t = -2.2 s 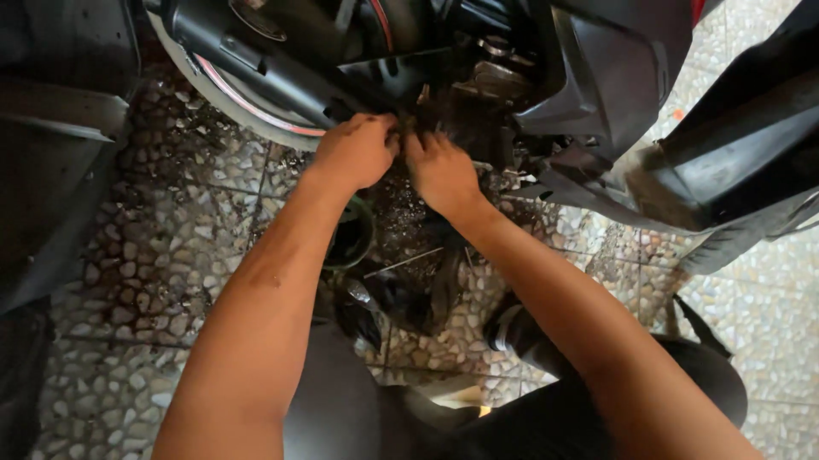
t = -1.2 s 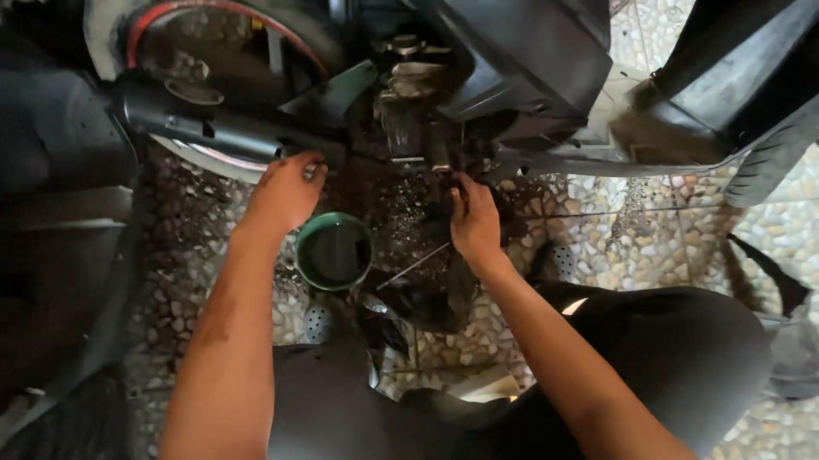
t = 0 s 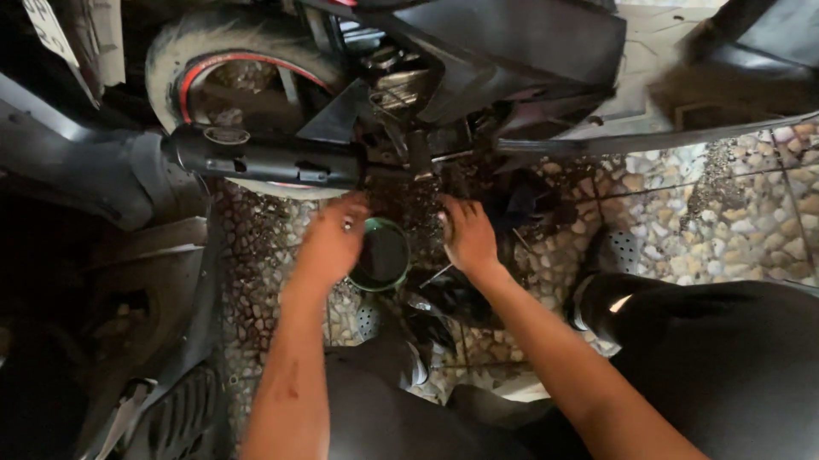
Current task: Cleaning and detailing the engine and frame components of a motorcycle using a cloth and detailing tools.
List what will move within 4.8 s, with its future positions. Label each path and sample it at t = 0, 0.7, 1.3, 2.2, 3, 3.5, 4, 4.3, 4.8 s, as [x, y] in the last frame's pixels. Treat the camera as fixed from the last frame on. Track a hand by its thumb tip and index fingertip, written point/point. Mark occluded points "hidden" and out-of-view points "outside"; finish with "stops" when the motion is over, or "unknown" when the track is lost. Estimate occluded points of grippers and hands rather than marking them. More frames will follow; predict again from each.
left hand: [360, 213]/[358, 196] [385, 211]/[383, 197] [360, 200]/[362, 186] [345, 191]/[345, 176] [346, 192]/[345, 175] [346, 194]/[344, 180] [342, 193]/[342, 180] [341, 186]/[339, 172] [337, 185]/[337, 174]
right hand: [441, 215]/[441, 196] [435, 214]/[434, 200] [479, 205]/[476, 189] [483, 194]/[483, 182] [479, 199]/[481, 187] [485, 190]/[486, 174] [490, 182]/[494, 168] [423, 214]/[418, 199] [406, 197]/[405, 186]

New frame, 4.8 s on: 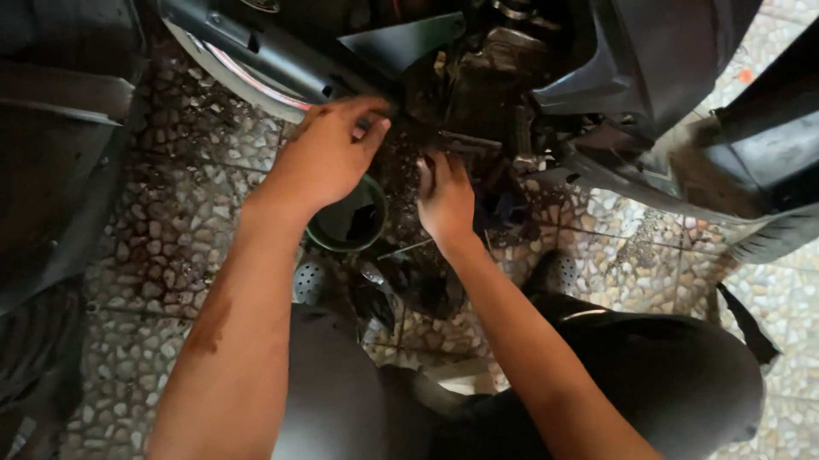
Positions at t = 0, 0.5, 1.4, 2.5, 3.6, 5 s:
left hand: [387, 124]/[383, 108] [383, 124]/[380, 102] [380, 132]/[374, 114] [387, 133]/[383, 114] [399, 122]/[399, 108] [440, 126]/[438, 109]
right hand: [422, 162]/[427, 151] [510, 190]/[518, 175] [520, 174]/[528, 158] [457, 193]/[461, 176] [541, 51]/[552, 31] [535, 103]/[543, 71]

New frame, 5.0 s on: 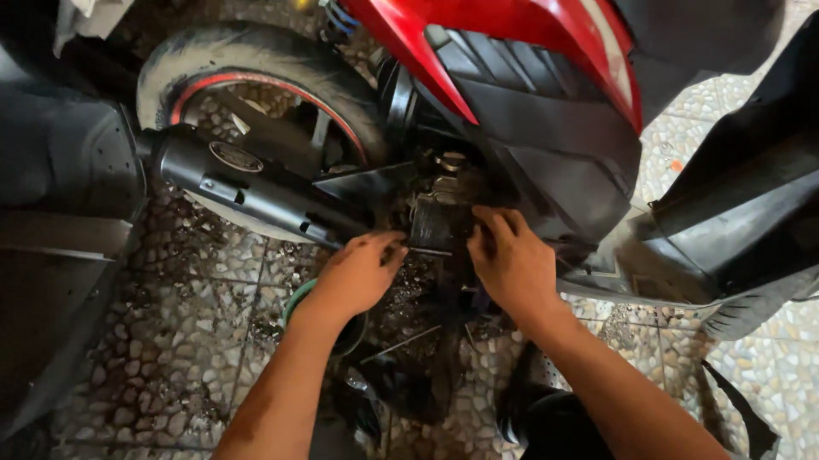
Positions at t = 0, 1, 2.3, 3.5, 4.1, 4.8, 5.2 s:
dark blue cloth: [463, 296] [463, 296] [464, 275] [422, 303] [437, 286] [409, 248] [407, 192]
left hand: [403, 251]/[400, 236] [401, 255]/[399, 239] [358, 243]/[358, 229] [397, 282]/[395, 257] [413, 292]/[412, 273] [362, 274]/[371, 245] [362, 246]/[362, 237]
right hand: [474, 231]/[476, 208] [501, 213]/[501, 199] [452, 307]/[461, 297] [454, 292]/[449, 273] [429, 298]/[433, 294] [388, 262]/[404, 246] [390, 218]/[409, 197]

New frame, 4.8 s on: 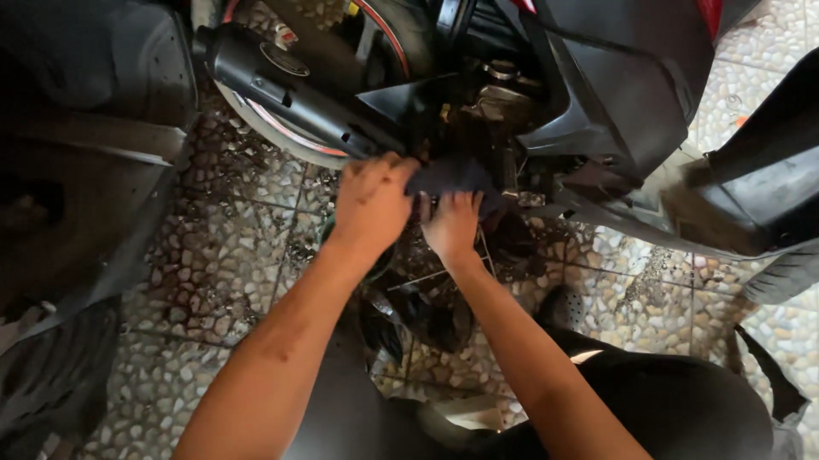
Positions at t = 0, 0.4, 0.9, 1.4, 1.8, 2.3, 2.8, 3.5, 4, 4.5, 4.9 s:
dark blue cloth: [453, 180] [453, 125] [446, 133] [443, 138] [465, 170] [460, 170] [456, 163] [459, 124] [458, 116] [435, 107] [426, 119]
left hand: [406, 194]/[418, 166] [411, 163]/[411, 155] [407, 150]/[403, 145] [401, 145]/[399, 140] [396, 140]/[395, 139] [402, 141]/[399, 140] [404, 143]/[402, 144] [412, 145]/[410, 142] [412, 146]/[406, 142] [415, 139]/[408, 135] [405, 163]/[399, 158]
right hand: [427, 198]/[446, 182] [434, 153]/[455, 132] [437, 171]/[461, 140] [443, 167]/[457, 137] [494, 174]/[510, 159] [463, 154]/[481, 137] [466, 160]/[480, 145] [424, 142]/[436, 124] [452, 114]/[471, 91] [434, 136]/[448, 112] [413, 142]/[437, 114]

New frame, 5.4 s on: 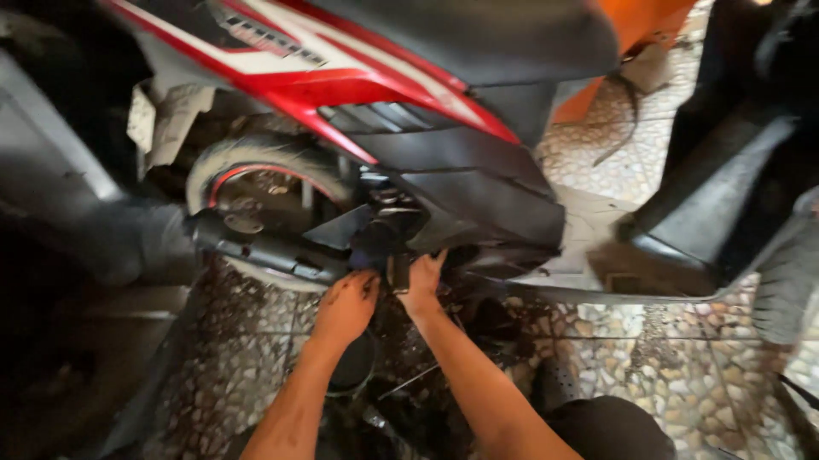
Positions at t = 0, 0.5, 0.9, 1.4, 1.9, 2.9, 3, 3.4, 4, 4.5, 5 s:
dark blue cloth: [376, 245] [373, 248] [365, 230] [375, 227] [372, 235] [386, 229] [387, 229] [386, 231] [384, 229] [383, 230] [375, 236]
left hand: [377, 281]/[375, 278] [390, 289]/[394, 284] [395, 257]/[369, 234] [393, 253]/[384, 237] [382, 267]/[381, 253] [391, 263]/[394, 254] [386, 265]/[388, 252] [385, 268]/[384, 261] [384, 258]/[386, 240] [385, 257]/[382, 242] [392, 264]/[385, 248]
right hand: [391, 261]/[400, 242] [398, 262]/[403, 260] [402, 264]/[410, 241] [405, 266]/[416, 247] [411, 266]/[421, 243] [412, 265]/[419, 241] [413, 266]/[420, 242] [412, 266]/[420, 242] [413, 267]/[418, 244] [411, 268]/[421, 245] [407, 268]/[424, 245]

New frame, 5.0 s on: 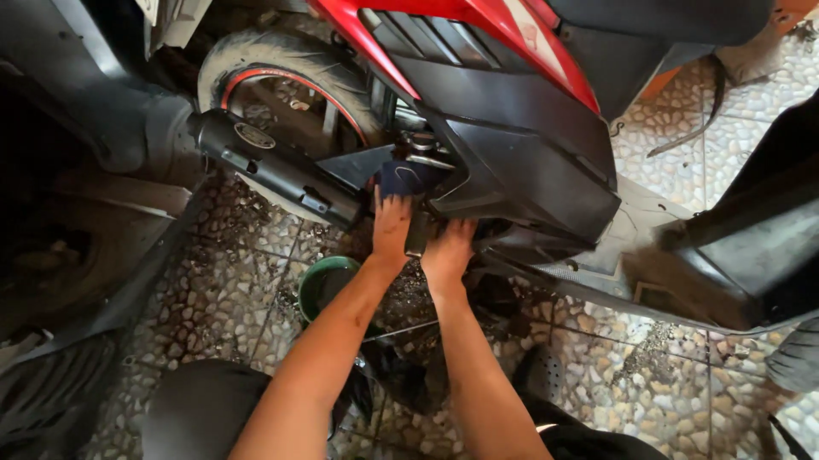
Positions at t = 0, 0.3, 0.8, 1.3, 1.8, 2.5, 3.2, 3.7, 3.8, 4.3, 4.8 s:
dark blue cloth: [402, 179] [403, 186] [426, 213] [438, 220] [434, 213] [427, 217] [423, 222] [418, 224] [424, 219] [433, 223] [414, 228]
left hand: [415, 214]/[410, 195] [406, 218]/[403, 190] [409, 217]/[412, 193] [338, 223]/[338, 205] [323, 205]/[326, 195] [330, 217]/[334, 206] [331, 220]/[334, 209] stops
right hand: [431, 222]/[455, 201] [435, 225]/[461, 203] [442, 217]/[473, 201] [454, 224]/[475, 197] [454, 228]/[456, 199] [435, 228]/[456, 211] [428, 230]/[452, 204] [429, 227]/[449, 210] [430, 226]/[450, 210] [450, 219]/[459, 221] [430, 231]/[442, 207]

